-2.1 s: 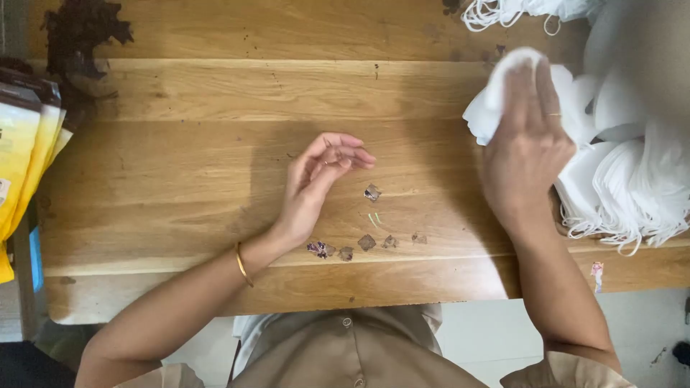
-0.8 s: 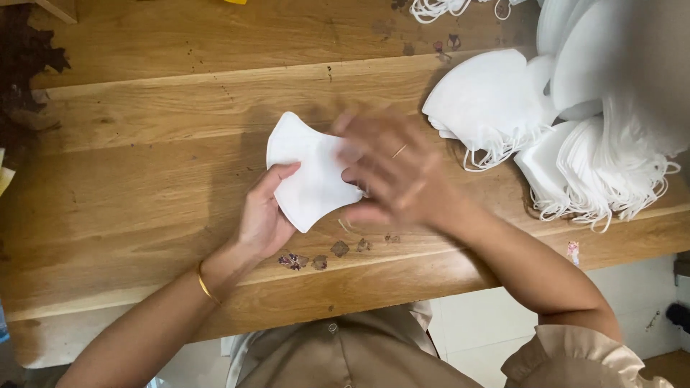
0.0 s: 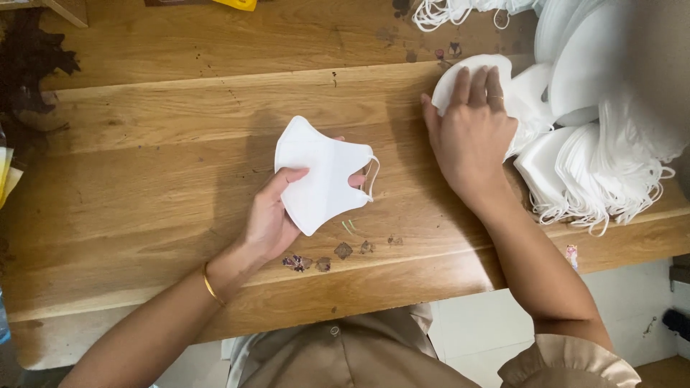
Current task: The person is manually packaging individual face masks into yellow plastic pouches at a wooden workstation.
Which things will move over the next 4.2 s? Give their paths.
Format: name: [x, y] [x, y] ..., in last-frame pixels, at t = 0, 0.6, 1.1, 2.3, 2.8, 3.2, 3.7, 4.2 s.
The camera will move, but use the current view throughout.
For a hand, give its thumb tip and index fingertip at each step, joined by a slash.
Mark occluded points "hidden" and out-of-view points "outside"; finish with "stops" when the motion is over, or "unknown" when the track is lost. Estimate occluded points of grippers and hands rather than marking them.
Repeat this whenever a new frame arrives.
white folded face mask: [477, 92] [482, 85] [353, 129] [290, 180] [287, 182] [296, 178] [320, 169] [317, 171]
left hand: [308, 169]/[341, 141] [291, 154]/[341, 143] [279, 146]/[345, 139] [281, 150]/[328, 141] [280, 148]/[329, 141] [272, 148]/[332, 137] [277, 141]/[337, 130] [278, 140]/[342, 132]
right hand: [423, 95]/[467, 69] [489, 114]/[474, 98] [417, 149]/[406, 111] [316, 227]/[322, 160] [317, 226]/[323, 159] [317, 223]/[324, 163] [388, 126]/[428, 68] [427, 110]/[446, 54]

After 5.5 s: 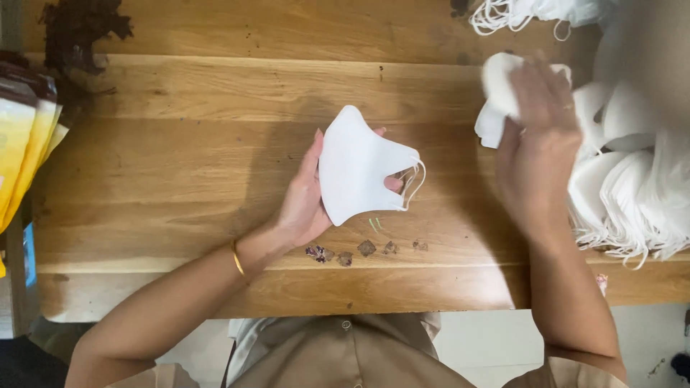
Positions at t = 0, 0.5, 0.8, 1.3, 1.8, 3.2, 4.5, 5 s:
white folded face mask: [513, 88] [362, 173] [360, 170] [355, 172] [358, 173] [370, 169] [368, 169] [362, 166]
white folded face mask: hidden [529, 112] [529, 112] [529, 112] [529, 112] [529, 112] [527, 103] [459, 113]
left hand: [320, 128]/[384, 130] [321, 136]/[375, 134] [319, 136]/[370, 132] [319, 138]/[370, 137] [325, 138]/[376, 136] [336, 131]/[398, 139] [332, 132]/[396, 140] [325, 130]/[387, 136]
right hand: [529, 120]/[512, 68] [363, 193]/[351, 164] [362, 186]/[345, 163] [337, 226]/[339, 166] [339, 225]/[356, 160] [476, 135]/[489, 78] [511, 125]/[552, 58] [452, 142]/[471, 99]

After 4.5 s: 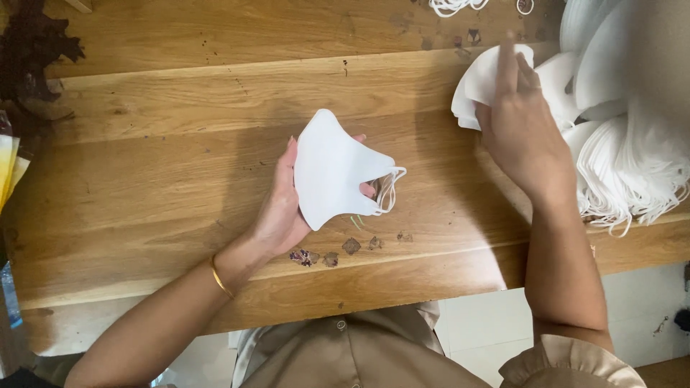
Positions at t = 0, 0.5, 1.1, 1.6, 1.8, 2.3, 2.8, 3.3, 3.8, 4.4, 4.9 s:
white folded face mask: [494, 84] [419, 104] [332, 173] [331, 171] [331, 172] [337, 179] [338, 177] [341, 173] [337, 173] [330, 167] [326, 165]
white folded face mask: hidden [490, 91] [490, 91] [490, 91] [490, 91] [490, 91] [490, 91] [490, 91] [490, 91] [495, 83] [437, 85]
left hand: [293, 137]/[364, 137] [287, 136]/[354, 134] [287, 140]/[345, 134] [288, 141]/[341, 131] [295, 144]/[350, 138] [318, 163]/[358, 161] [320, 162]/[359, 160] [316, 155]/[357, 139] [315, 148]/[363, 139] [303, 142]/[353, 130] [278, 134]/[350, 126]
right hand: [480, 108]/[512, 36] [416, 134]/[427, 89] [338, 188]/[325, 169] [310, 244]/[321, 167] [320, 231]/[328, 160] [313, 220]/[343, 171] [314, 223]/[343, 169] [385, 139]/[430, 56] [437, 132]/[449, 74] [475, 112]/[508, 24] [455, 111]/[448, 63]

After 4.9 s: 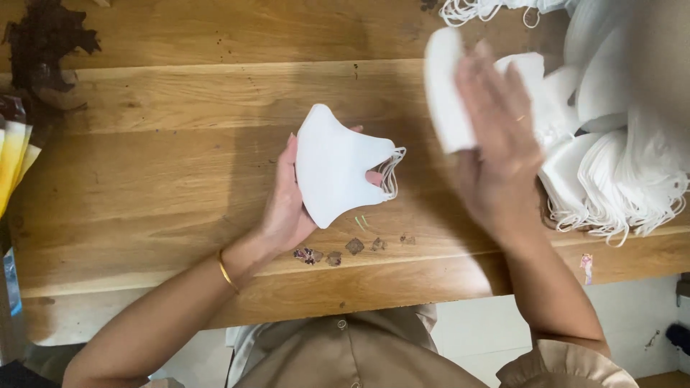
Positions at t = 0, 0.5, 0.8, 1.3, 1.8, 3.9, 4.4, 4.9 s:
white folded face mask: [455, 92] [342, 174] [338, 174] [336, 170] [337, 170] [307, 199] [308, 197] [330, 172]
white folded face mask: [524, 88] [524, 88] [524, 88] [524, 88] [524, 88] [524, 88] [524, 88] [347, 160]
left hand: [294, 134]/[362, 129] [295, 141]/[348, 132] [295, 142]/[350, 134] [295, 140]/[347, 132] [298, 140]/[351, 134] [264, 160]/[334, 154] [266, 157]/[337, 154] [295, 133]/[347, 139]
right hand: [467, 119]/[465, 71] [351, 198]/[336, 161] [349, 190]/[330, 165] [324, 219]/[326, 166] [330, 220]/[335, 166] unknown

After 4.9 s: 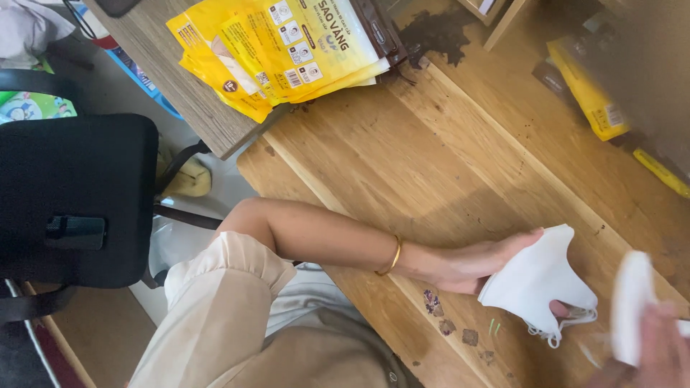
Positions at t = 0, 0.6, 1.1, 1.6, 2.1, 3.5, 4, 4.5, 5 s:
white folded face mask: [636, 309] [539, 277] [533, 277] [533, 284] [530, 288] [529, 288] [526, 292] [533, 294] [534, 294]
left hand: [548, 234]/[561, 270] [543, 227]/[568, 260] [545, 230]/[565, 266] [548, 236]/[566, 272] [551, 242]/[562, 284] [549, 244]/[560, 278] [559, 276]/[562, 293] [548, 271]/[558, 290] [549, 272]/[559, 289]
right hand: [616, 331]/[622, 313] [553, 303]/[534, 282] [498, 303]/[528, 281] [501, 303]/[560, 278] [495, 304]/[553, 280] [496, 305]/[557, 281] [492, 304]/[553, 280] [633, 321]/outside [655, 337]/[681, 321]

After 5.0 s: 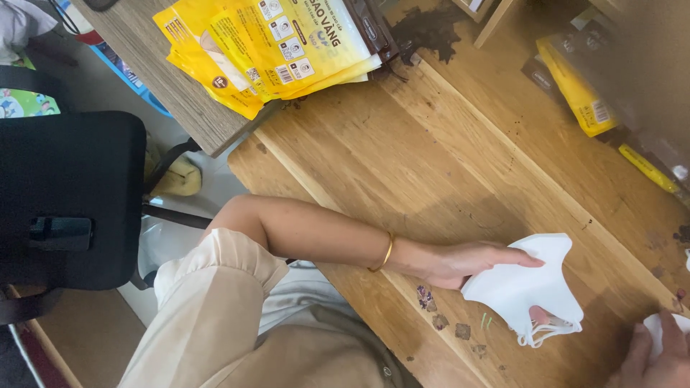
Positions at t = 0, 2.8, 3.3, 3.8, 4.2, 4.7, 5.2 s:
white folded face mask: [664, 334] hidden [586, 306] [523, 282] stops
left hand: [538, 264]/[548, 282] [549, 256]/[550, 276] [541, 239]/[561, 273] [546, 242]/[559, 271] [541, 235]/[558, 270] [541, 238]/[557, 276] [537, 233]/[561, 271]

